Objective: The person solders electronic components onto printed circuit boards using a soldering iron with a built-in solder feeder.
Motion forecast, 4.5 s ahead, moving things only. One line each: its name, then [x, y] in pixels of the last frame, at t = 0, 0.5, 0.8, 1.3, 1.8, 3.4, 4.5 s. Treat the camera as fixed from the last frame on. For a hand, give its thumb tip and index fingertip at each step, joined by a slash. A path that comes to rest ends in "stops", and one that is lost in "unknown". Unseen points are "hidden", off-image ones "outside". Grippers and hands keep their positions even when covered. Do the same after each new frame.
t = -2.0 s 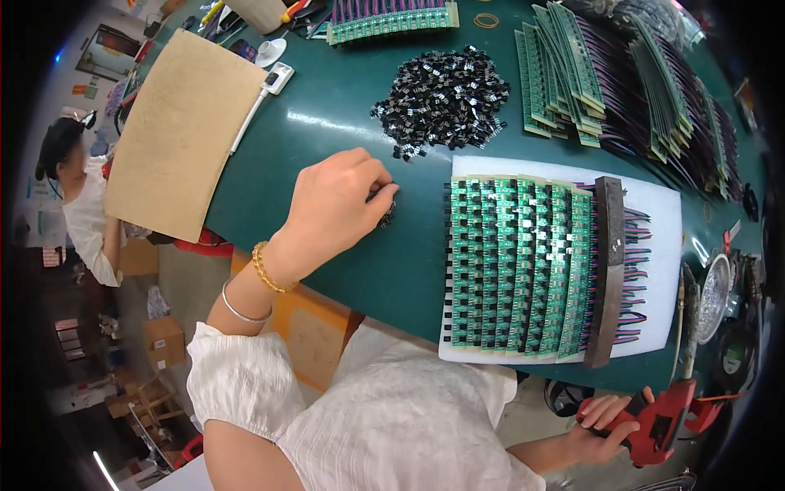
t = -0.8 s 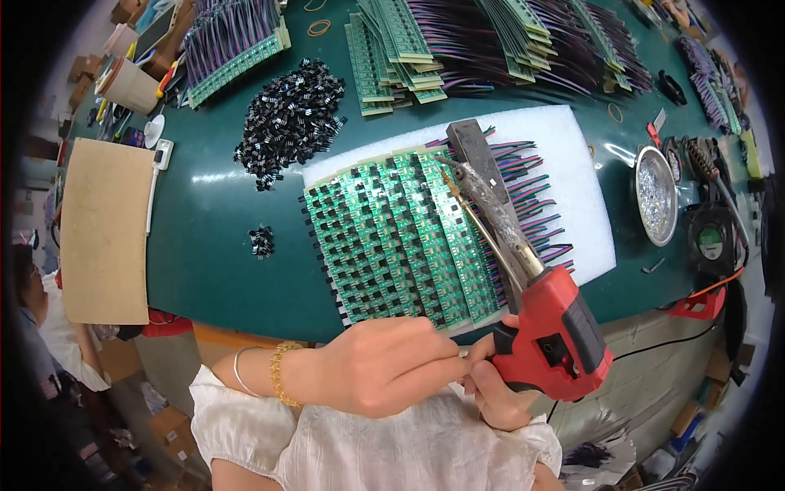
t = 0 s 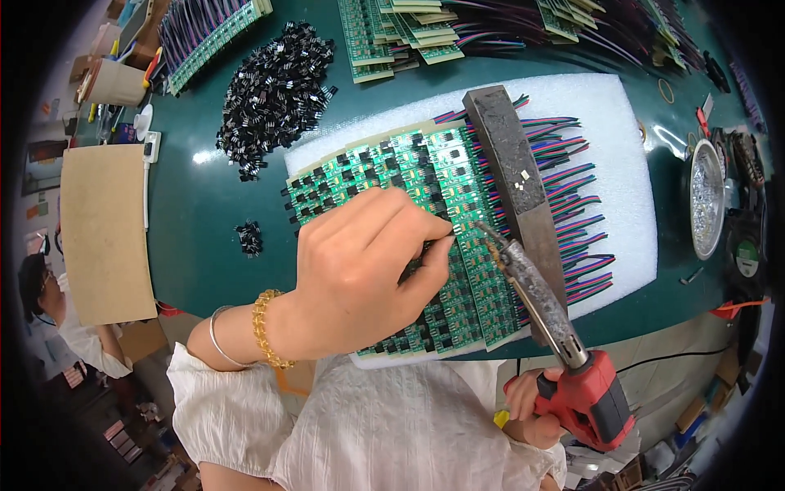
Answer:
red soldering gun with solder feeder: [584, 368] [579, 367] [576, 367] [586, 373] [578, 370] [587, 366] [601, 364]
right hand: [559, 436]/[552, 364] [563, 427]/[543, 369] [576, 414]/[549, 364] [573, 430]/[552, 363] [554, 436]/[541, 366] [552, 445]/[547, 364] [566, 427]/[563, 356]

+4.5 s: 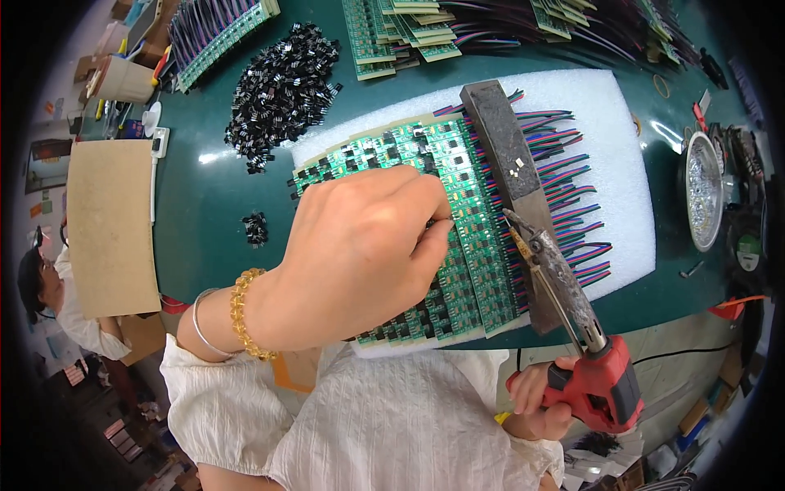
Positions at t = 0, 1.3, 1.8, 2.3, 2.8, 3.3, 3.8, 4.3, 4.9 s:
red soldering gun with solder feeder: [601, 356] [602, 333] [591, 327] [575, 293] [553, 285] [569, 307] [589, 363] [572, 368] [575, 365]
small black three-legged component: hidden hidden [294, 218] hidden hidden hidden [453, 231] stops
left hand: [429, 223]/[431, 219] [256, 220]/[249, 218] [283, 229]/[282, 221] [459, 366]/[466, 352] [481, 382]/[486, 372] [447, 388]/[478, 372] [427, 239]/[434, 236] [428, 241]/[440, 229] [430, 243]/[445, 233]
right hand: [567, 420]/[563, 349] [560, 403]/[563, 335] [550, 398]/[556, 329] [509, 352]/[547, 302] [488, 356]/[529, 307] [484, 375]/[528, 325] [518, 426]/[548, 357] [549, 433]/[538, 367] [552, 439]/[533, 371]

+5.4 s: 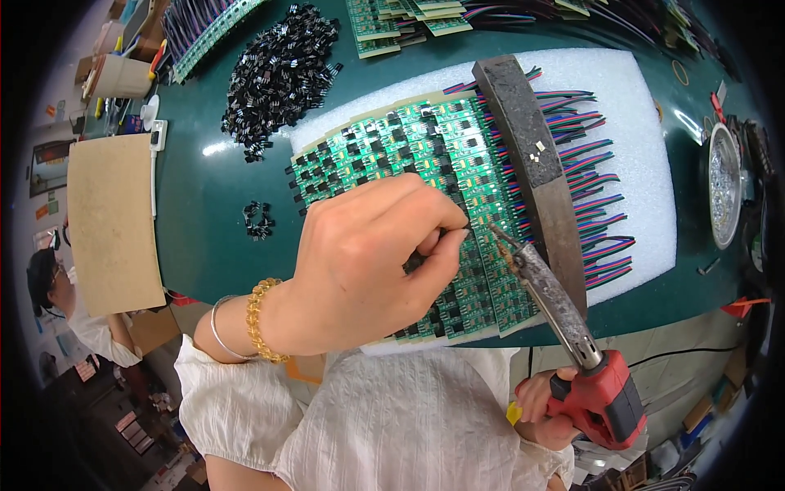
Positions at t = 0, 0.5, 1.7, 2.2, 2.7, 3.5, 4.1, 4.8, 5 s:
red soldering gun with solder feeder: [599, 369] [604, 364] [595, 360] [597, 358] [600, 365] [617, 362] [620, 362] [625, 354] [632, 344]
right hand: [564, 445]/[558, 365] [571, 431]/[567, 363] [545, 434]/[550, 362] [548, 441]/[551, 360] [565, 434]/[563, 362] [578, 430]/[574, 352] [582, 428]/[579, 354] [581, 425]/[578, 352] [593, 418]/[593, 347]

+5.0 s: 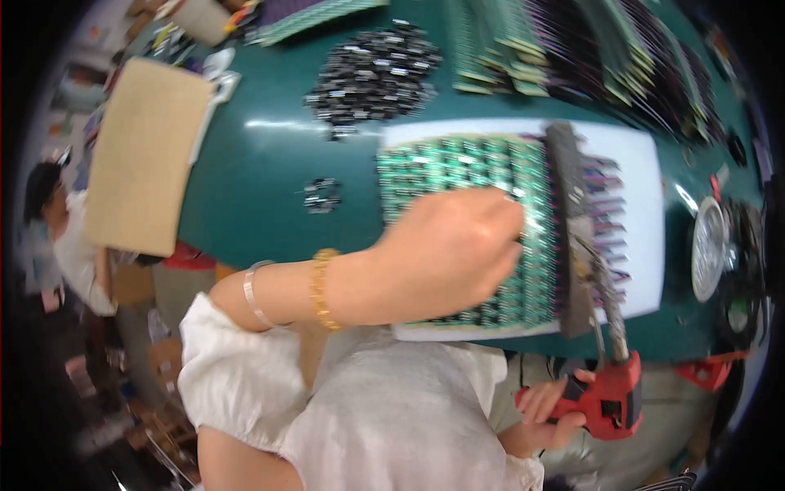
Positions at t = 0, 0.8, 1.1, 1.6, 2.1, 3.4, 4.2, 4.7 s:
red soldering gun with solder feeder: [619, 365] [619, 363] [617, 355] [615, 346] [616, 369] [615, 343] [625, 342] [618, 386]
left hand: [508, 248]/[510, 237] [325, 175]/[327, 167] [424, 332]/[449, 323] [492, 392]/[526, 373] [499, 291]/[515, 284] [487, 384]/[516, 366] [508, 380]/[523, 369] [497, 249]/[513, 249]
right hand: [583, 424]/[586, 366] [576, 421]/[582, 360] [548, 414]/[572, 363] [513, 379]/[568, 351] [526, 402]/[567, 355] [519, 385]/[569, 347] [535, 378]/[531, 363] [549, 405]/[542, 368]

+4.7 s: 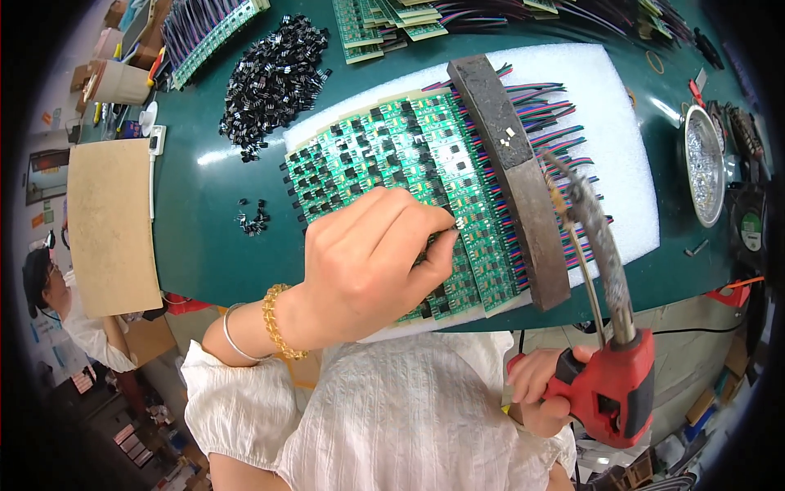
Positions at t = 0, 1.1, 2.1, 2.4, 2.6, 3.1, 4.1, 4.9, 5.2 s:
red soldering gun with solder feeder: [627, 347] [588, 368] [592, 363] [587, 365] [591, 364] [608, 357] [610, 327] [599, 300] [608, 295]
left hand: [430, 228]/[442, 225] [429, 231]/[442, 223] [428, 230]/[440, 224] [429, 232]/[441, 223] [430, 231]/[442, 222] [438, 233]/[436, 233] [249, 201]/[247, 193] [481, 390]/[504, 382] [488, 393]/[500, 379]
right hand: [547, 384]/[535, 340] [556, 437]/[549, 365] [559, 434]/[553, 363] [565, 438]/[550, 369] [554, 440]/[553, 362] [568, 425]/[566, 350] [572, 404]/[575, 329] [501, 386]/[540, 319] [502, 383]/[553, 318]

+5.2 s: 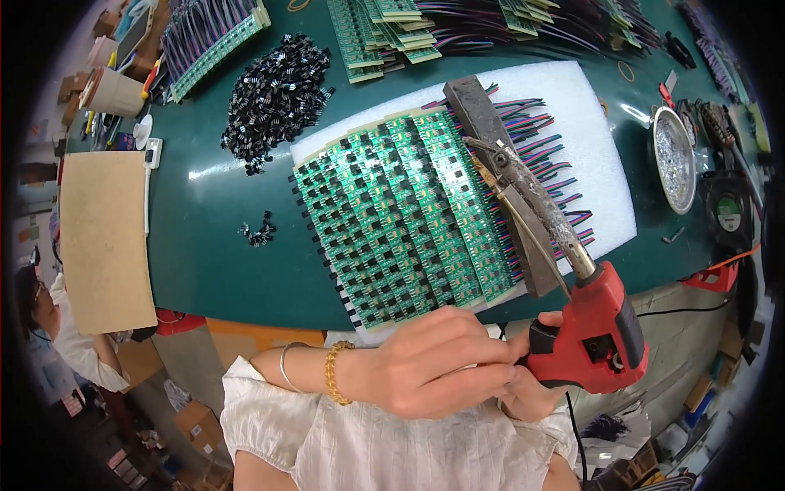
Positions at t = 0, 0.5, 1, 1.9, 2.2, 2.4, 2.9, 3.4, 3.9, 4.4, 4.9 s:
red soldering gun with solder feeder: [594, 281] [590, 267] [604, 265] [605, 295] [622, 335] [605, 354] [578, 360] [586, 361] [586, 368] [587, 355] [580, 359]
left hand: [496, 378]/[507, 360] [493, 373]/[507, 358] [501, 367]/[514, 356] [459, 331]/[477, 310] [442, 249]/[448, 243] stops
right hand: [506, 371]/[545, 308] [511, 367]/[542, 299] [516, 360]/[549, 296] [559, 384]/[574, 312] [579, 403]/[577, 327] [581, 419]/[572, 345] [574, 394]/[551, 368] [566, 404]/[546, 375] [555, 423]/[542, 374] [571, 423]/[553, 356] [571, 418]/[551, 364]

